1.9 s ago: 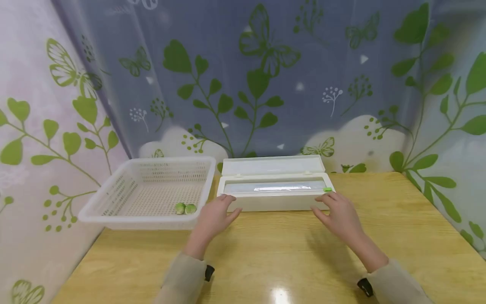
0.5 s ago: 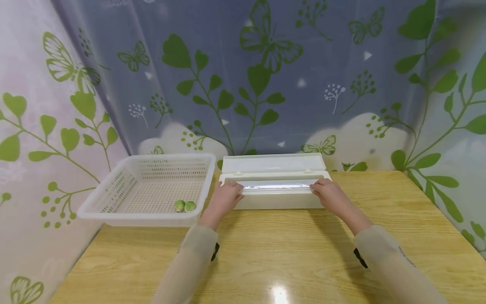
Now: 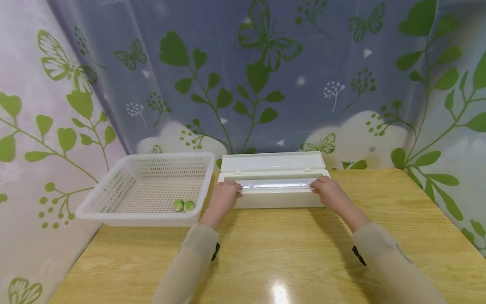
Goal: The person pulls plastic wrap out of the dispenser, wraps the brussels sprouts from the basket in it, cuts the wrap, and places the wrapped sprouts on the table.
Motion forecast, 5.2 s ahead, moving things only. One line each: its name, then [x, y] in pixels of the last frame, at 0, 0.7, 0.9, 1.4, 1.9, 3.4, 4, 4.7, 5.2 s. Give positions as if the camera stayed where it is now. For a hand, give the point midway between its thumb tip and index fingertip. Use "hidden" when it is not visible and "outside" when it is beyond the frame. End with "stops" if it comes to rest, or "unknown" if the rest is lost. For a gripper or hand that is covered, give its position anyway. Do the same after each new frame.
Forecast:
clear plastic wrap: [276, 186] [276, 185] [276, 184] [275, 184] [275, 182] [274, 181] [275, 180] [275, 175] [275, 171]
left hand: [243, 191] [238, 183] [235, 183] [237, 183] [237, 182] [236, 180] [235, 177] [231, 170] [227, 165]
right hand: [309, 187] [308, 183] [312, 179] [311, 182] [312, 182] [309, 178] [312, 173] [317, 167] [321, 160]

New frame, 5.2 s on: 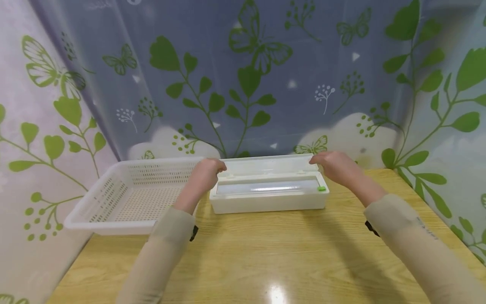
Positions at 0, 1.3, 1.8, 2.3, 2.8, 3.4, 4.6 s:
clear plastic wrap: [269, 174] [268, 168] [269, 168] [270, 168] [272, 178] [272, 202] [275, 235]
left hand: [221, 169] [217, 160] [210, 158] [217, 160] [212, 172] [213, 219] [222, 262]
right hand: [314, 162] [324, 154] [326, 152] [329, 155] [335, 162] [329, 215] [334, 262]

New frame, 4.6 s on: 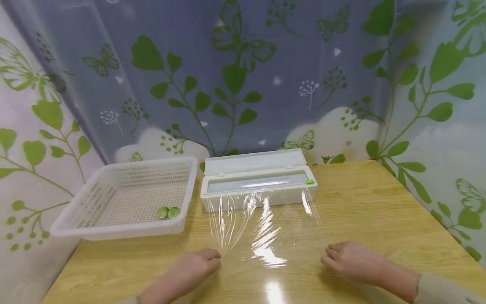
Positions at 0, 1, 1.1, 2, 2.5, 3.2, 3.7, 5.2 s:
left hand: [215, 260] [217, 266] [217, 267] [222, 262] [219, 271] [219, 271] [218, 268] [180, 200]
right hand: [324, 252] [319, 260] [319, 261] [317, 260] stops

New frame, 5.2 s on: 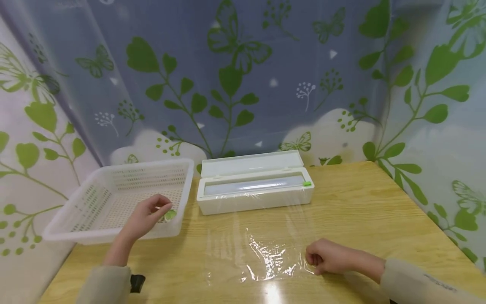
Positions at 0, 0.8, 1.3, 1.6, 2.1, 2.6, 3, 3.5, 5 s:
green brussels sprout: [159, 216] [159, 216] [159, 216] [159, 216] [159, 216] [159, 216] [158, 215] [159, 215] [165, 183]
left hand: [176, 203] [156, 205] [160, 201] [160, 202] [163, 202] [164, 206] [164, 208] [164, 212] [171, 181]

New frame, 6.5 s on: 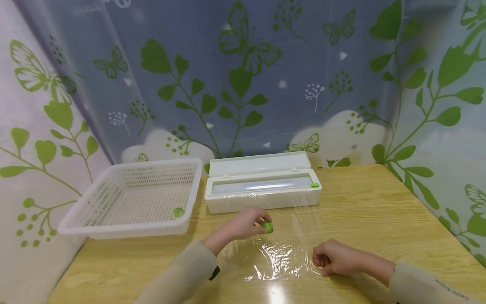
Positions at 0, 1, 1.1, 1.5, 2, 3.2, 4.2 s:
clear plastic wrap: [266, 241] [267, 241] [267, 241] [268, 239] [268, 239] [267, 233] [267, 227]
green brussels sprout: [267, 227] [272, 243] [271, 247] [271, 248] [268, 244] stops
left hand: [268, 224] [274, 240] [272, 242] [272, 243] [252, 255] [236, 271] [228, 237]
right hand: [318, 265] [318, 265] [317, 265] [317, 265] [316, 270] [312, 247] [307, 228]

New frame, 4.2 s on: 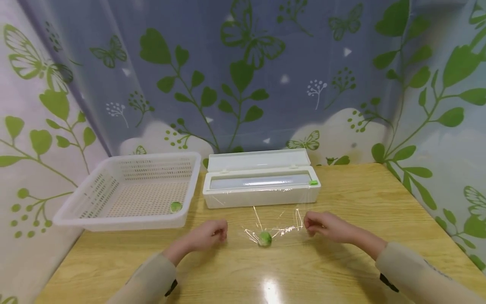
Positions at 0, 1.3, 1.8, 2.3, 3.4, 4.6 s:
green brussels sprout: [264, 239] [266, 232] [265, 232] [265, 232] [265, 233] [265, 219]
left hand: [225, 232] [224, 230] [218, 233] [217, 232] [220, 233] [220, 217]
right hand: [304, 225] [300, 223] [304, 225] [307, 227] [309, 227] [303, 210]

